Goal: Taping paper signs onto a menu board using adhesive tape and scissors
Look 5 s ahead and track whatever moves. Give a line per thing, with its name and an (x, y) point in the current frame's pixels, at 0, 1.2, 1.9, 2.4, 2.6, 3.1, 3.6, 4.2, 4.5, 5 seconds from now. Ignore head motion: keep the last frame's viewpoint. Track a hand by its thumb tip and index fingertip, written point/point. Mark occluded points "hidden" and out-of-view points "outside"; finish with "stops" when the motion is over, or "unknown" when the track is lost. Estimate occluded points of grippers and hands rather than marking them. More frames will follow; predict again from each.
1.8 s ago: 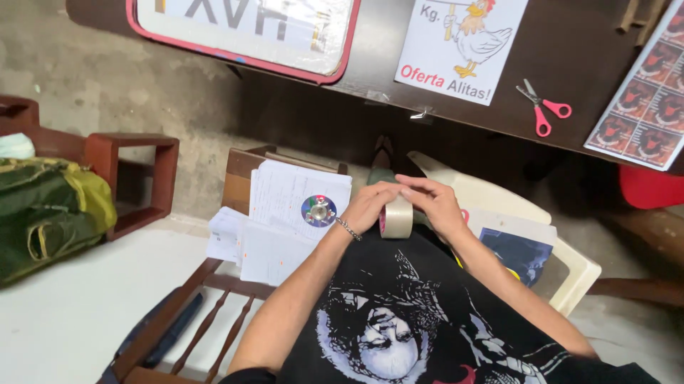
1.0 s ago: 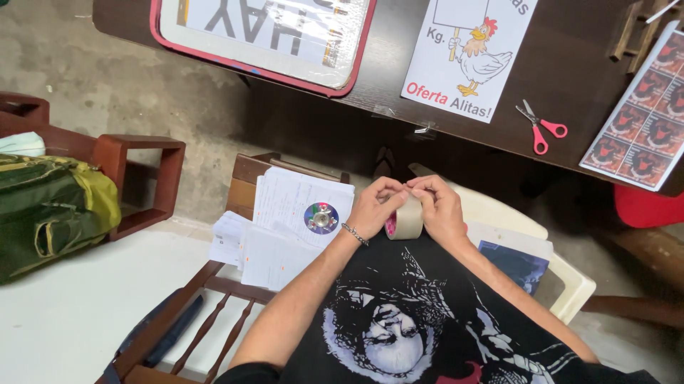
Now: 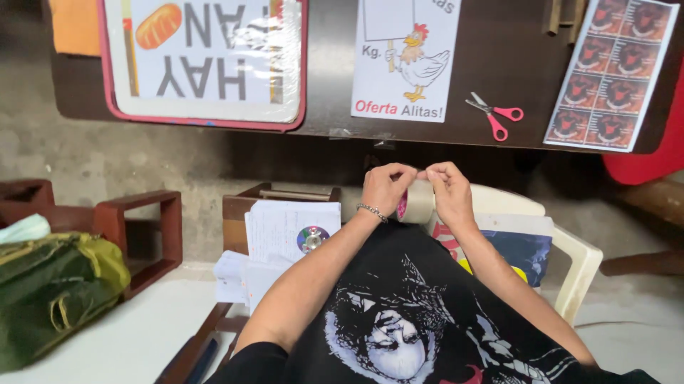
roll of clear packing tape: (417, 203) (434, 166) (434, 162) (433, 162) (433, 161) (429, 160) (423, 154) stops
left hand: (414, 172)/(416, 172) (431, 143)/(426, 150) (430, 140)/(414, 140) (440, 141)/(425, 127) (444, 139)/(426, 127) (424, 135)/(416, 126) (365, 127)/(347, 133) (336, 242)/(329, 245) (320, 250)/(317, 255) (320, 264)/(315, 270)
right hand: (430, 171)/(426, 170) (428, 178)/(427, 178) (427, 179)/(425, 178) (425, 184)/(425, 182) (424, 186)/(423, 183) (419, 173)/(423, 168) (447, 167)/(454, 159) (403, 154)/(407, 149) (398, 137)/(397, 140) (397, 137)/(397, 137)

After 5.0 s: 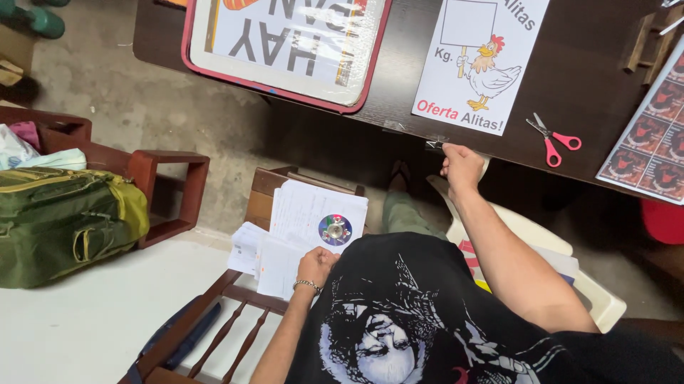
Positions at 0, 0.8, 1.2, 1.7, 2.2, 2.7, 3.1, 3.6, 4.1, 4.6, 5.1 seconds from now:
strip of clear tape: (434, 145) (446, 143) (437, 164) (463, 178) (440, 185) (420, 180) (438, 157) (480, 131) (464, 209) (517, 130) (548, 6)
left hand: (339, 256)/(332, 260) (366, 197)/(357, 190) (452, 180)/(447, 143) (455, 169)/(461, 170) (435, 177)/(449, 177) (407, 154)/(427, 154) (423, 187)/(418, 140) (404, 173)/(406, 174) (387, 232)/(379, 232) (411, 171)/(406, 163) (436, 39)/(433, 36)
right hand: (445, 147)/(444, 147) (459, 154)/(457, 145) (486, 165)/(465, 154) (528, 137)/(496, 121) (444, 178)/(451, 149) (456, 168)/(448, 170) (464, 137)/(468, 136) (584, 62)/(603, 65) (578, 137)/(609, 159) (641, 72)/outside (628, 7)/outside

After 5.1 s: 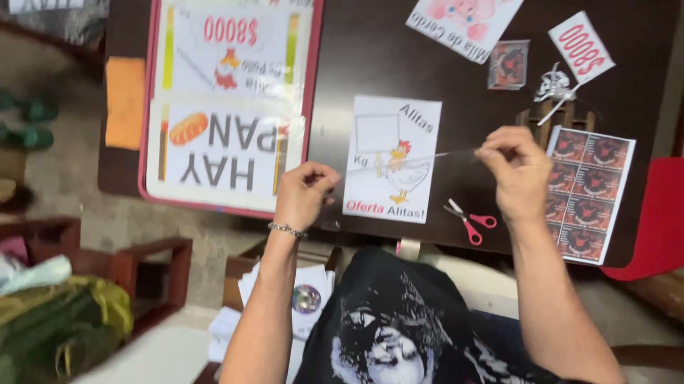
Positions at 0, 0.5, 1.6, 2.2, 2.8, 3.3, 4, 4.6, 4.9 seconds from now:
strip of clear tape: (408, 161) (402, 119) (398, 105) stops
left hand: (338, 177)/(336, 173) (346, 124)/(342, 122) (352, 106)/(342, 92) (354, 107)/(340, 93) (353, 109)/(340, 96) (353, 108)/(338, 92) (411, 151)/(399, 115) (419, 146)/(400, 108) (449, 156)/(437, 111)
right hand: (477, 147)/(487, 144) (462, 122)/(467, 117) (448, 115)/(466, 98) (447, 113)/(467, 98) (446, 111)/(465, 97) stops

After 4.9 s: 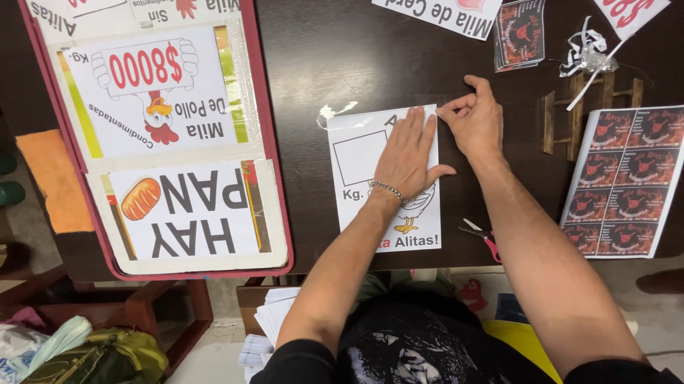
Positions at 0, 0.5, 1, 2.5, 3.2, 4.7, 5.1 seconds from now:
Alitas paper sign with chicken and blank price box: (386, 180) (386, 180) (386, 182) (604, 214) (360, 336) (131, 243) (84, 288)
strip of clear tape: (381, 110) (380, 107) (382, 108) outside outside (54, 190) (17, 246)
left hand: (457, 173)/(434, 116) (427, 168)/(395, 116) (349, 162)/(293, 136) (524, 221)/(514, 210) outside (40, 256)/(40, 250) outside
right hand: (442, 113)/(465, 80) (441, 113)/(465, 78) (444, 117)/(466, 79) outside (647, 261)/outside (63, 240)/(85, 235) (82, 249)/(100, 253)

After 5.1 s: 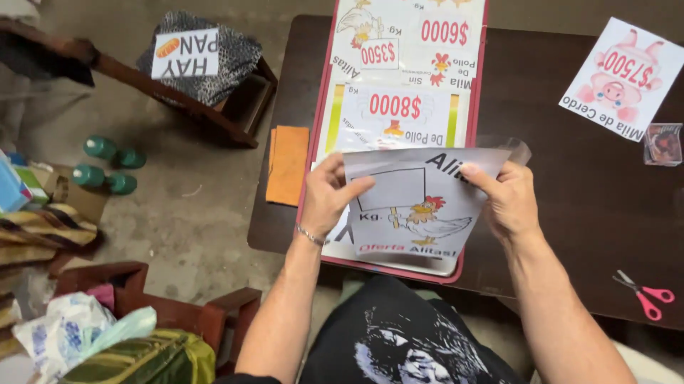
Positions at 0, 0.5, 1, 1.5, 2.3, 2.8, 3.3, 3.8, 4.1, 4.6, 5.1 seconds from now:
Alitas paper sign with chicken and blank price box: (415, 203) (394, 202) (262, 204) (291, 201) (294, 139) (271, 75) (262, 16) outside outside outside outside
strip of clear tape: (433, 150) (408, 175) (281, 183) hidden hidden hidden hidden hidden outside outside outside
left hand: (377, 180)/(363, 159) (352, 185)/(340, 180) (187, 206)/(174, 200) (154, 185)/(158, 183) (237, 50)/(239, 49) (289, 41)/(297, 49) outside outside outside outside outside
right hand: (459, 166)/(468, 172) (437, 174)/(444, 172) (323, 185)/(329, 179) (323, 199)/(342, 190) (317, 144)/(336, 150) (255, 85)/(268, 101) (240, 29)/(243, 40) outside outside outside outside

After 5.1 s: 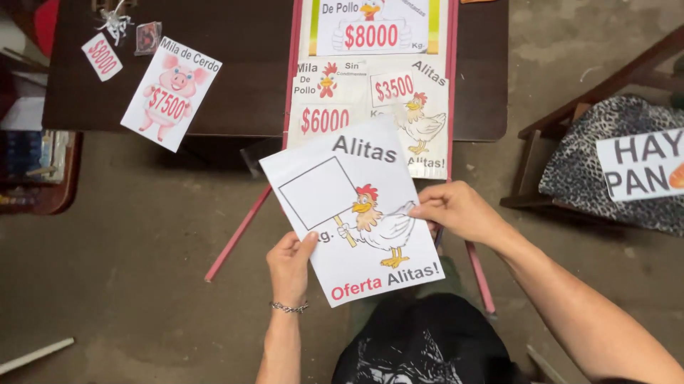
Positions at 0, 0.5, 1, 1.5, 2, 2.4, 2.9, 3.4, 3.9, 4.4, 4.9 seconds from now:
Alitas paper sign with chicken and blank price box: (353, 210) (357, 153) (383, 131) (399, 130) (411, 147) (417, 126) (409, 134) (406, 121) stops
strip of clear tape: (324, 137) (335, 83) (382, 65) (408, 73) (419, 93) (421, 73) (417, 88) (411, 72) (413, 76) stops
left hand: (318, 234)/(317, 233) (318, 170)/(318, 169) (349, 138)/(345, 144) (368, 134)/(364, 138) (379, 152)/(375, 151) (374, 110)/(373, 113) (371, 127)/(372, 131) (368, 110)/(366, 114) stops
right hand: (415, 214)/(409, 210) (474, 171)/(471, 160) (457, 164)/(472, 141) (435, 142)/(460, 114) (445, 134)/(449, 133) (447, 115)/(449, 113) (447, 122)/(449, 119) (445, 105)/(447, 104) (444, 109)/(448, 107) stops

